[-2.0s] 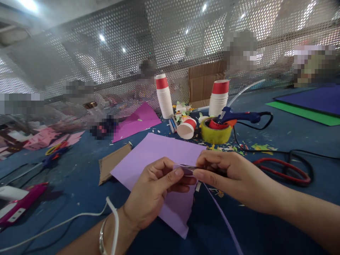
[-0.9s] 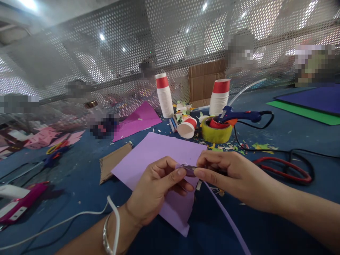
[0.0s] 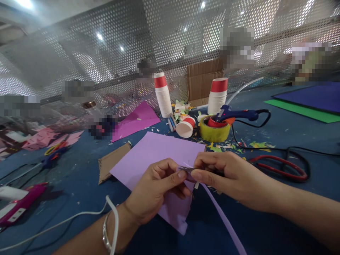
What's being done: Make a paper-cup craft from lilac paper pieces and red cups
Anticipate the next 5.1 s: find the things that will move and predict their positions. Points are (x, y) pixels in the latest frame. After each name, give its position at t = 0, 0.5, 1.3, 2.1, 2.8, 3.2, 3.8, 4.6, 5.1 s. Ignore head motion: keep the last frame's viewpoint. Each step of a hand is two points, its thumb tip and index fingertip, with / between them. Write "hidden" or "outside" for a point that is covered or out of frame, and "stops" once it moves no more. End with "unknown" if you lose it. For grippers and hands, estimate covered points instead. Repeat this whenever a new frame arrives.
lilac paper strip: (218, 208) (219, 204) (225, 204) (228, 205) (228, 205) (222, 204) (200, 209) stops
small thread snips: (198, 169) (196, 156) (195, 164) (195, 170) (194, 170) (196, 161) (199, 159) (206, 147) (199, 167)
left hand: (191, 173)/(183, 179) (189, 168)/(185, 174) (182, 162)/(181, 166) (190, 172)/(181, 174) (189, 171)/(185, 175) (184, 166)/(183, 166) (186, 165)/(188, 170) (190, 169)/(188, 173) (170, 151)/(169, 157)
right hand: (189, 176)/(201, 184) (190, 157)/(203, 169) (186, 172)/(200, 178) (187, 175)/(199, 186) (189, 169)/(202, 185) (189, 161)/(205, 176) (186, 167)/(200, 173) (194, 152)/(205, 165) (189, 172)/(192, 178)

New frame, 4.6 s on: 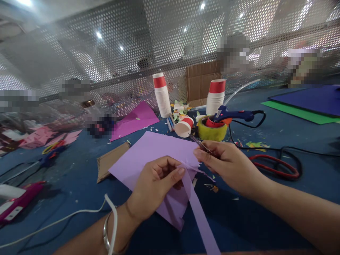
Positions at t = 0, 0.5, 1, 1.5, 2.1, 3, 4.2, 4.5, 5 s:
lilac paper strip: (197, 207) (197, 205) (190, 207) (178, 163) (178, 163) (187, 176) (190, 179) (191, 177) (184, 179)
small thread snips: (203, 147) (196, 165) (194, 180) (195, 165) (194, 164) (197, 157) (200, 152) (201, 151) (193, 155)
left hand: (187, 168)/(186, 172) (168, 150)/(167, 156) (164, 148)/(162, 153) (164, 148)/(168, 151) (176, 154)/(170, 151) (191, 182)/(184, 158) (197, 204)/(192, 179) (198, 192)/(194, 186) (180, 162)/(180, 168)
right hand: (192, 151)/(202, 163) (186, 171)/(189, 177) (189, 187)/(183, 187) (187, 171)/(191, 175) (184, 171)/(188, 174) (183, 161)/(187, 167) (186, 160)/(192, 165) (188, 158)/(193, 164) (187, 153)/(190, 168)

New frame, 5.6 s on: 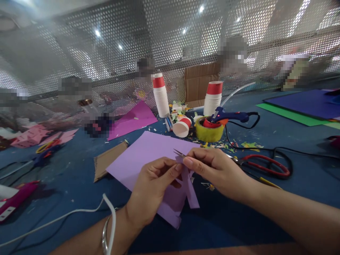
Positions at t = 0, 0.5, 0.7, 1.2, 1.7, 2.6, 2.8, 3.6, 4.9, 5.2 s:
lilac paper strip: (189, 186) (188, 185) (188, 186) (177, 183) (183, 165) (186, 172) (185, 175) (182, 178) (174, 180) (175, 192)
left hand: (184, 163)/(185, 171) (184, 164)/(185, 171) (184, 164)/(185, 171) (182, 162)/(179, 171) (181, 168)/(183, 174) (186, 170)/(187, 170) (187, 173)/(184, 177) (181, 162)/(179, 167) (171, 159)/(171, 163) (181, 171)/(183, 173)
right hand: (182, 158)/(192, 173) (183, 160)/(193, 174) (183, 160)/(193, 174) (184, 152)/(196, 168) (181, 156)/(192, 168) (181, 165)/(193, 171) (179, 165)/(193, 172) (181, 162)/(191, 174) (180, 159)/(193, 170) (178, 164)/(181, 166)

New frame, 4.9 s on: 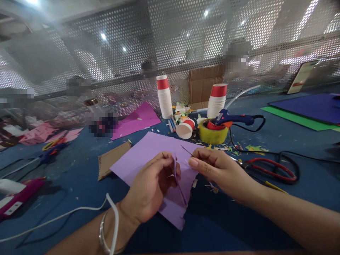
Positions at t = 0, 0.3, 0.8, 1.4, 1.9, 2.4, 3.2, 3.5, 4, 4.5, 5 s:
lilac paper strip: (178, 181) (180, 192) (178, 189) (162, 163) (164, 163) (165, 164) (169, 167) (171, 169) (174, 172) (172, 167) (172, 168)
small thread snips: (194, 157) (196, 158) (200, 154) (193, 177) (190, 181) (189, 183) (189, 186) (188, 188) (189, 189) (186, 194) (191, 167)
left hand: (176, 159)/(175, 163) (185, 172)/(188, 174) (187, 166)/(186, 184) (164, 145)/(165, 145) (166, 147)/(168, 147) (169, 147)/(171, 148) (172, 149)/(174, 150) (176, 150)/(177, 152) (179, 153)/(182, 155) (176, 150)/(177, 151) (174, 149)/(175, 148)
right hand: (185, 160)/(198, 172) (183, 164)/(186, 166) (186, 161)/(192, 168) (181, 184)/(190, 184) (180, 189)/(190, 187) (180, 191)/(191, 190) (180, 193)/(190, 191) (180, 197)/(189, 193) (180, 196)/(193, 197) (180, 199)/(194, 201) (177, 174)/(193, 177)

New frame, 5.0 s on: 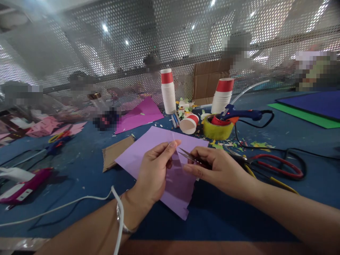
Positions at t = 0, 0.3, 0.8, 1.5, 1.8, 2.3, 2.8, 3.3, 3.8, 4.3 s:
lilac paper strip: (176, 160) (178, 160) (187, 161) (182, 164) (190, 167) (191, 168) (191, 169) (192, 169) (187, 164) (195, 171)
small thread snips: (195, 159) (194, 162) (204, 149) (203, 144) (198, 147) (200, 145) (207, 149) (207, 149) (199, 147) (198, 147)
left hand: (178, 142)/(179, 141) (178, 141)/(179, 140) (182, 163)/(181, 160) (187, 152)/(186, 158) (192, 154)/(192, 158) (194, 155)/(194, 161) (195, 156)/(192, 163) (196, 156)/(193, 162) (189, 152)/(190, 159) (196, 157)/(195, 164)
right hand: (181, 166)/(196, 169) (184, 167)/(189, 173) (194, 156)/(199, 161) (197, 143)/(201, 157) (195, 146)/(201, 162) (196, 144)/(206, 161) (190, 151)/(201, 158) (190, 150)/(201, 159) (194, 146)/(201, 162) (194, 146)/(208, 164)

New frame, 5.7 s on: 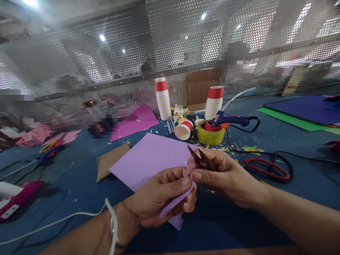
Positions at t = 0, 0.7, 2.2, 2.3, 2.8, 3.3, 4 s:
lilac paper strip: (180, 197) (184, 182) (187, 180) (182, 174) (183, 167) (173, 156) (178, 159)
small thread snips: (203, 161) (192, 157) (195, 153) (194, 152) (191, 161) (190, 163) (193, 163)
left hand: (193, 178)/(192, 189) (184, 166)/(178, 172) (186, 167)/(179, 173) (184, 166)/(179, 172) (176, 170)/(183, 170) (177, 156)/(178, 165) (182, 161)/(181, 169)
right hand: (191, 176)/(194, 175) (187, 160)/(192, 173) (188, 150)/(200, 167) (188, 150)/(199, 167) (182, 169)/(194, 177) (178, 176)/(191, 178) (182, 166)/(185, 172)

